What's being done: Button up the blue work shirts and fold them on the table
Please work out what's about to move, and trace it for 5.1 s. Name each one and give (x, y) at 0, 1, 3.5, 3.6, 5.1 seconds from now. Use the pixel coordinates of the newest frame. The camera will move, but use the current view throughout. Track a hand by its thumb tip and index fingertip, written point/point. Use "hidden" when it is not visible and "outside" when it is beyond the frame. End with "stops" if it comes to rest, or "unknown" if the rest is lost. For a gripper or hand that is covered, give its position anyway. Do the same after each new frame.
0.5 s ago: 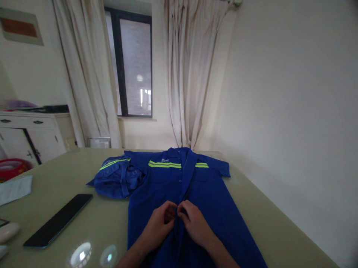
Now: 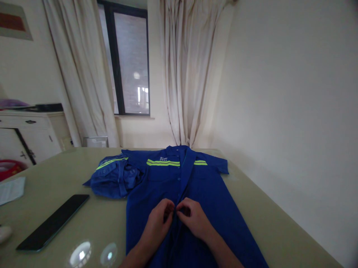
blue short-sleeved work shirt with reflective stripes: (181, 197) (182, 200) (187, 218) (186, 219) (185, 202)
right hand: (179, 214)/(175, 212) (178, 217)/(175, 213) (255, 240)/(252, 246) (208, 210)/(210, 217) (187, 208)/(186, 209)

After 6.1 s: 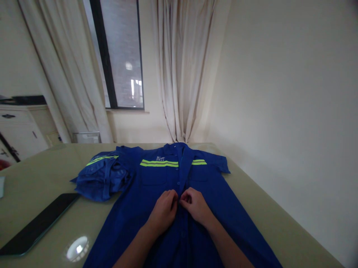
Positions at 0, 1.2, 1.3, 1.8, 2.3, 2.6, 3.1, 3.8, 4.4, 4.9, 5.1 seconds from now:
blue short-sleeved work shirt with reflective stripes: (180, 195) (180, 195) (180, 194) (180, 196) (180, 197) (180, 197) (180, 198) (181, 205) stops
left hand: (174, 201)/(178, 203) (177, 195)/(176, 204) (177, 194)/(175, 205) (177, 195)/(177, 205) (177, 201)/(176, 206) (177, 201)/(178, 200) (174, 198)/(177, 187) (177, 190)/(178, 191) stops
right hand: (182, 202)/(181, 201) (182, 199)/(181, 198) (182, 199)/(181, 199) (180, 199)/(181, 198) (180, 197)/(182, 199) (181, 198)/(180, 202) (180, 186)/(182, 190) (184, 185)/(185, 186) (184, 183)/(182, 188) (181, 188)/(182, 189) (182, 189)/(181, 191)

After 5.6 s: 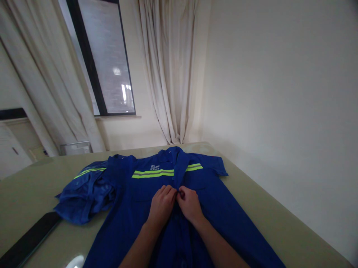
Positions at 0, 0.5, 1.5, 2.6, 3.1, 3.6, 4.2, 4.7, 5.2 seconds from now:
blue short-sleeved work shirt with reflective stripes: (177, 209) (177, 209) (177, 209) (177, 210) (177, 208) (177, 209) (178, 212) (177, 217) (177, 217)
left hand: (173, 194)/(177, 195) (172, 191)/(174, 192) (174, 193)/(178, 190) (170, 194)/(173, 192) (174, 195)/(175, 192) (172, 194)/(174, 192) (173, 190)/(175, 187) (174, 204)/(176, 206) (171, 191)/(173, 192)
right hand: (179, 193)/(177, 197) (178, 189)/(176, 192) (179, 195)/(177, 196) (177, 195)/(176, 196) (177, 191)/(177, 192) (176, 190)/(176, 192) (180, 182)/(177, 191) (178, 184)/(178, 187) (176, 188)/(177, 191)

